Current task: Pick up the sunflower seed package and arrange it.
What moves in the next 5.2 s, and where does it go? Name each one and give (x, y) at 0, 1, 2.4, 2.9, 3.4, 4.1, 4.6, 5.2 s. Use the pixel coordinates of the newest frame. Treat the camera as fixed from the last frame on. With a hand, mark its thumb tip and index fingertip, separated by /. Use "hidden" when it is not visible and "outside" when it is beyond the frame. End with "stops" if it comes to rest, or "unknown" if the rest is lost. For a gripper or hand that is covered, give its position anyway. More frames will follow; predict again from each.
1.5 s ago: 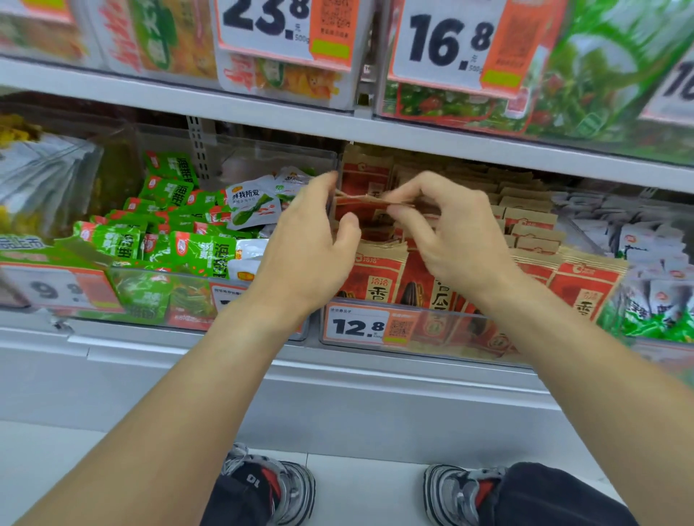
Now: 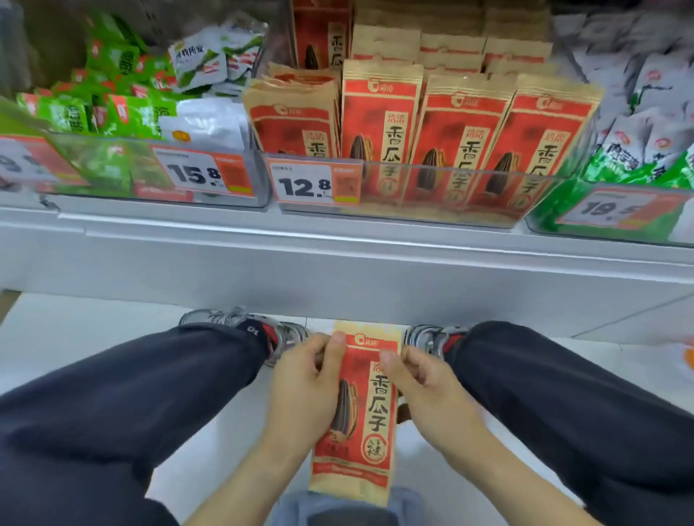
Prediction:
red and tan sunflower seed packet: (360, 412) (367, 395) (391, 432) (395, 430) (391, 422) (381, 379) (385, 369) (372, 374)
left hand: (342, 331)/(349, 368) (343, 380)/(349, 380) (374, 389)/(373, 412) (373, 390)/(381, 409) (387, 400)/(376, 413) (373, 396)/(371, 392) (375, 407)/(381, 384) (360, 389)/(361, 378)
right hand: (381, 353)/(373, 373) (379, 405)/(377, 379) (378, 383)/(366, 385) (381, 376)/(368, 401) (386, 369)/(370, 384) (376, 431)/(377, 353) (379, 424)/(383, 344) (371, 403)/(384, 353)

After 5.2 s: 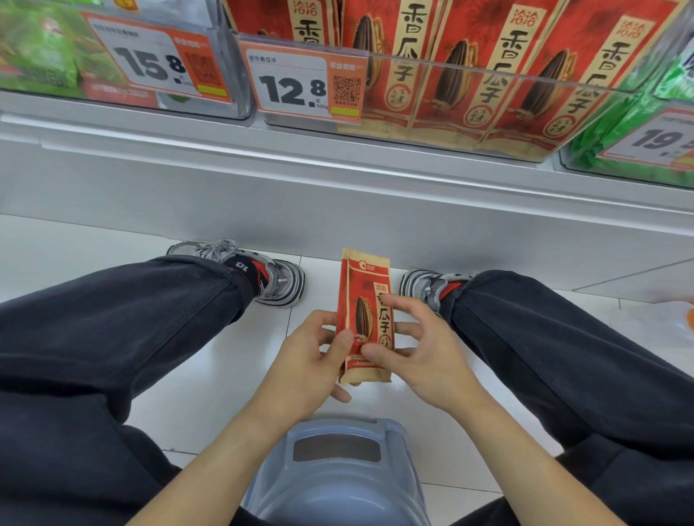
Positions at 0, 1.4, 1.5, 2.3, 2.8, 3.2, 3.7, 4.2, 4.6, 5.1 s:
red and tan sunflower seed packet: (364, 317) (358, 347) (361, 348) (375, 298) (372, 306) (363, 319) (363, 347) (370, 367) (371, 372) (372, 375)
left hand: (350, 330)/(352, 320) (361, 313)/(360, 279) (357, 310)/(364, 280) (368, 313)/(388, 286) (351, 303)/(372, 305) (333, 308)/(355, 319) (367, 315)/(342, 279) (361, 318)/(362, 327) (361, 321)/(362, 306) (357, 314)/(363, 325)
right hand: (361, 345)/(379, 295) (371, 334)/(358, 308) (371, 336)/(358, 311) (371, 340)/(379, 290) (370, 336)/(378, 299) (390, 302)/(407, 283) (378, 314)/(375, 330) (377, 315)/(387, 340) (374, 322)/(382, 339) (377, 321)/(393, 344)

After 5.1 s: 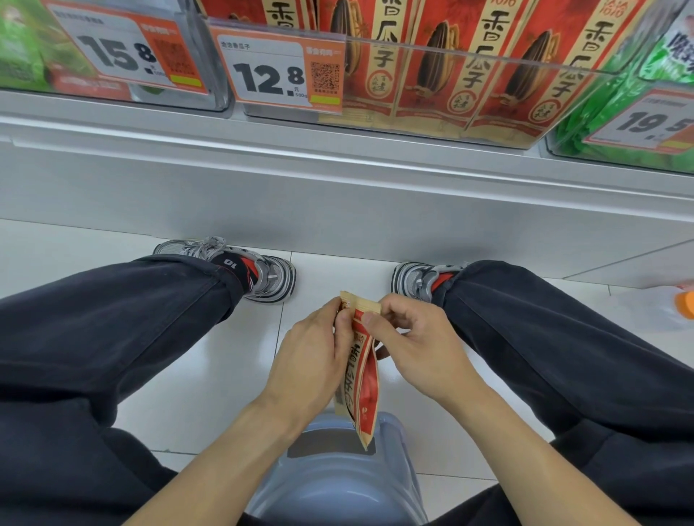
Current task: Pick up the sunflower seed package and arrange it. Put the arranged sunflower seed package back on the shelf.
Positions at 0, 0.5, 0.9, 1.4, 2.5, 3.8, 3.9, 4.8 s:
red and tan sunflower seed packet: (362, 369) (390, 315) (373, 299) (373, 305) (401, 189) outside outside outside
left hand: (346, 308)/(353, 319) (390, 347)/(373, 286) (376, 354)/(363, 273) (367, 359)/(372, 293) (286, 190)/(329, 127) outside outside outside
right hand: (366, 314)/(382, 337) (425, 271)/(413, 282) (379, 312)/(385, 254) (377, 314)/(382, 258) (399, 221)/(431, 198) outside outside outside

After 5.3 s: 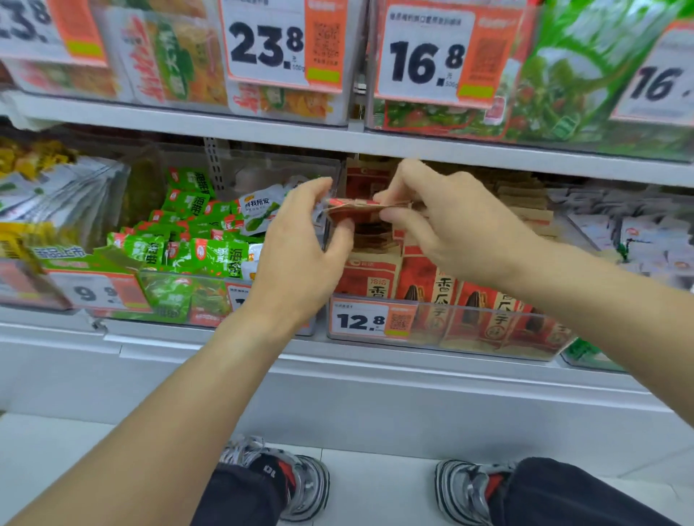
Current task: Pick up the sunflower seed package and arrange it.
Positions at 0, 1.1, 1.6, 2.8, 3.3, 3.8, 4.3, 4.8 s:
red and tan sunflower seed packet: (367, 208) outside outside outside outside outside (440, 500) (425, 502)
left hand: (349, 220)/(333, 183) (384, 506)/outside outside/(421, 522) outside (410, 518)/outside outside outside outside/(419, 518)
right hand: (383, 209)/(391, 206) outside outside/(446, 498) outside/(426, 498) outside (476, 490)/(451, 521) outside/(420, 496) outside/(426, 481)

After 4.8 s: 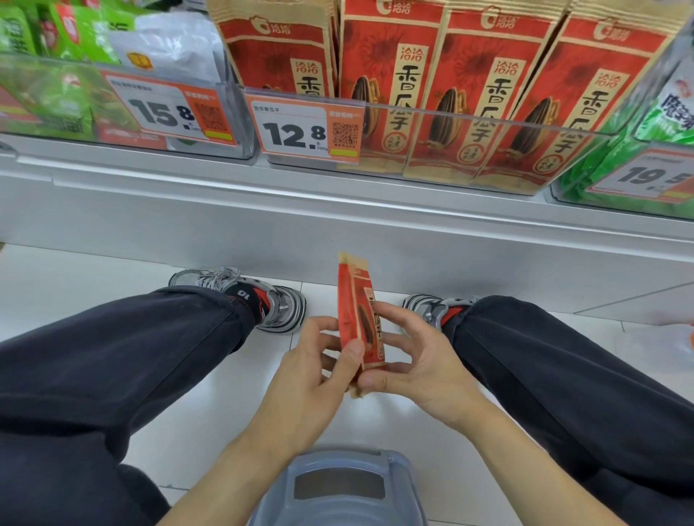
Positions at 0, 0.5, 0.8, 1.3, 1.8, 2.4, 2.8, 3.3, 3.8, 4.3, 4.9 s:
red and tan sunflower seed packet: (360, 322) (360, 351) (353, 371) (353, 382) (353, 351) (371, 322) (357, 344) (357, 359) (361, 374) (377, 349) (390, 341)
left hand: (360, 342)/(351, 333) (318, 350)/(335, 314) (360, 333)/(356, 304) (346, 326)/(361, 320) (362, 326)/(355, 294) (376, 372)/(379, 313) (355, 322)/(366, 324) (337, 329)/(344, 318) (343, 328)/(354, 326) (383, 354)/(355, 297) (376, 386)/(376, 311)
right hand: (358, 382)/(369, 307) (379, 331)/(376, 325) (371, 341)/(361, 339) (365, 346)/(356, 350) (356, 381)/(353, 325) (383, 345)/(380, 303) (375, 349)/(363, 331) (373, 340)/(372, 325) (355, 367)/(357, 346) (389, 329)/(388, 316) (404, 320)/(404, 306)

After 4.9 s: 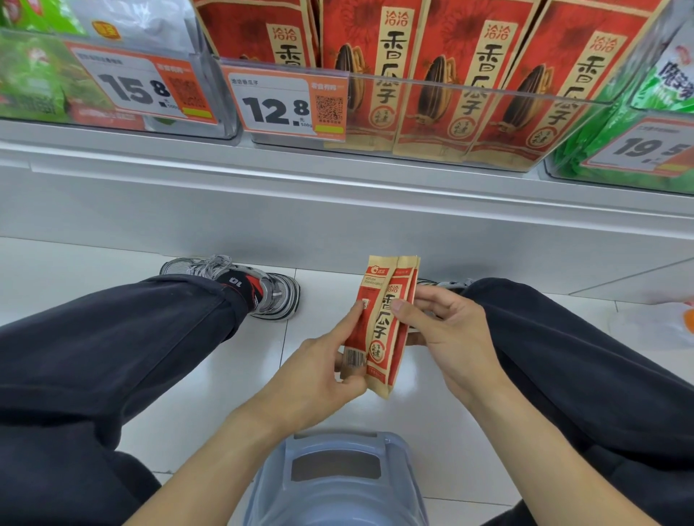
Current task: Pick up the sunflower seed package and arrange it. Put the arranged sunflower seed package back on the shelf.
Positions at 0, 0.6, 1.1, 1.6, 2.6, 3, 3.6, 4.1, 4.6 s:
red and tan sunflower seed packet: (382, 323) (374, 321) (366, 303) (376, 67) outside outside outside outside hidden
left hand: (368, 369)/(368, 294) (398, 379)/(362, 294) (353, 351)/(359, 324) (286, 151)/(269, 93) outside outside outside outside outside
right hand: (396, 303)/(396, 289) (375, 311)/(383, 297) (389, 310)/(415, 266) (415, 154)/(481, 106) outside outside outside outside outside

